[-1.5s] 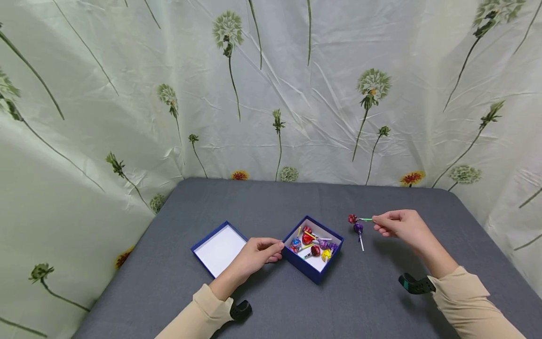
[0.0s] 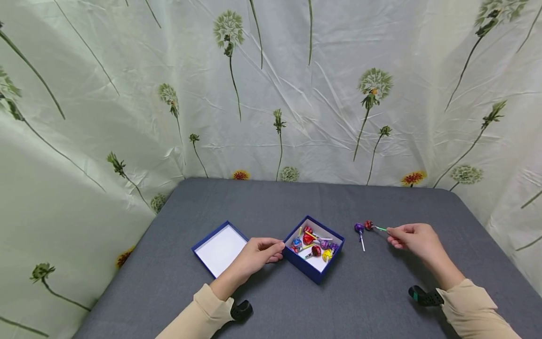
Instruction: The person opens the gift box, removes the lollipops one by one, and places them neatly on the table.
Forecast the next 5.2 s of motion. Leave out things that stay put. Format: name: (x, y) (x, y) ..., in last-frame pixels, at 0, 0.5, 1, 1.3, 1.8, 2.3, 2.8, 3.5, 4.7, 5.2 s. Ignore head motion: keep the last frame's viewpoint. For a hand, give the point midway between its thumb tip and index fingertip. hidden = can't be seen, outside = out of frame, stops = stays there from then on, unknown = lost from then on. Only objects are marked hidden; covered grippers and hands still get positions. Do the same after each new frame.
right hand: (388, 235) (380, 252) (376, 255) (376, 255) (376, 256) (377, 253) (376, 245) (368, 233) (341, 224) (332, 224)

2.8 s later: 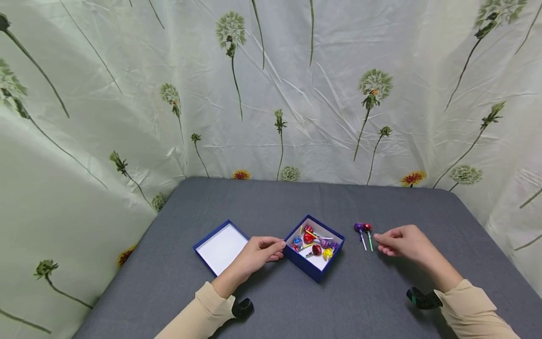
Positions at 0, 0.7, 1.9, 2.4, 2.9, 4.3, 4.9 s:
right hand: (376, 244) (368, 232) (342, 223) (332, 223) (322, 223) (302, 232) (303, 234)

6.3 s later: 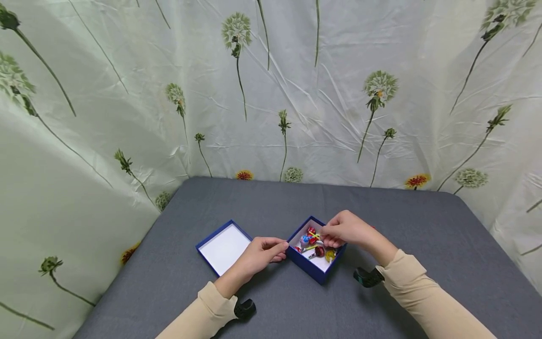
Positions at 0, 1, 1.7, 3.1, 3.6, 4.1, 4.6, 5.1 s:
blue lollipop with yellow stick: (307, 239) (311, 231) (311, 226) (326, 213) (338, 212) (352, 216) (364, 218) (376, 219)
right hand: (320, 239) (325, 233) (326, 229) (342, 220) (355, 221) (368, 225) (380, 228) (392, 230)

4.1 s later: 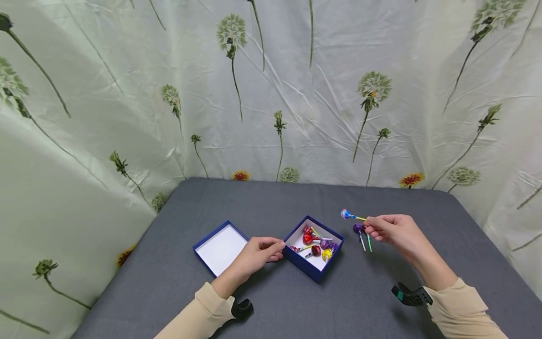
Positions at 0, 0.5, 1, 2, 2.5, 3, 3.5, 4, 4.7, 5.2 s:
blue lollipop with yellow stick: (347, 215) (359, 217) (373, 219) (382, 229) (379, 230) (378, 231) (382, 235) (378, 230) stops
right hand: (363, 224) (375, 226) (387, 228) (391, 240) (387, 254) (384, 256) stops

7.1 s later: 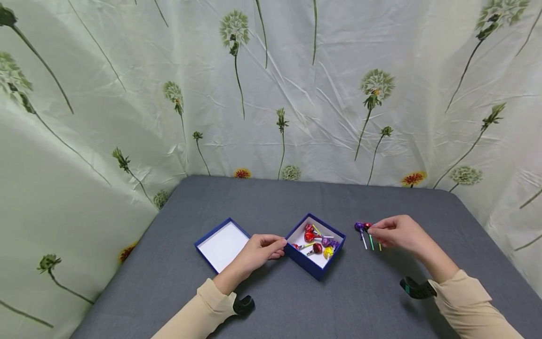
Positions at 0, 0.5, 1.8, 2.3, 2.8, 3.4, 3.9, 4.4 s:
right hand: (370, 234) (359, 228) (333, 224) (325, 224) (318, 226) (314, 228) stops

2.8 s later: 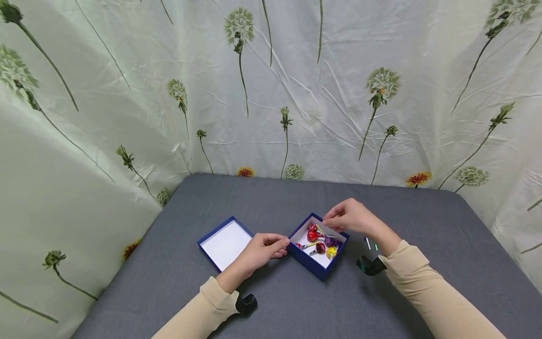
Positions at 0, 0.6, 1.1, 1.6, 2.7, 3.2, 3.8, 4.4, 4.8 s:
purple lollipop with yellow stick: (329, 241) (329, 241) (329, 241) (328, 241) (325, 238) (322, 234) (321, 226) (323, 219) (331, 214)
right hand: (322, 225) (317, 227) (316, 228) (316, 229) (320, 223) (324, 222) (331, 222) (339, 222) (347, 222)

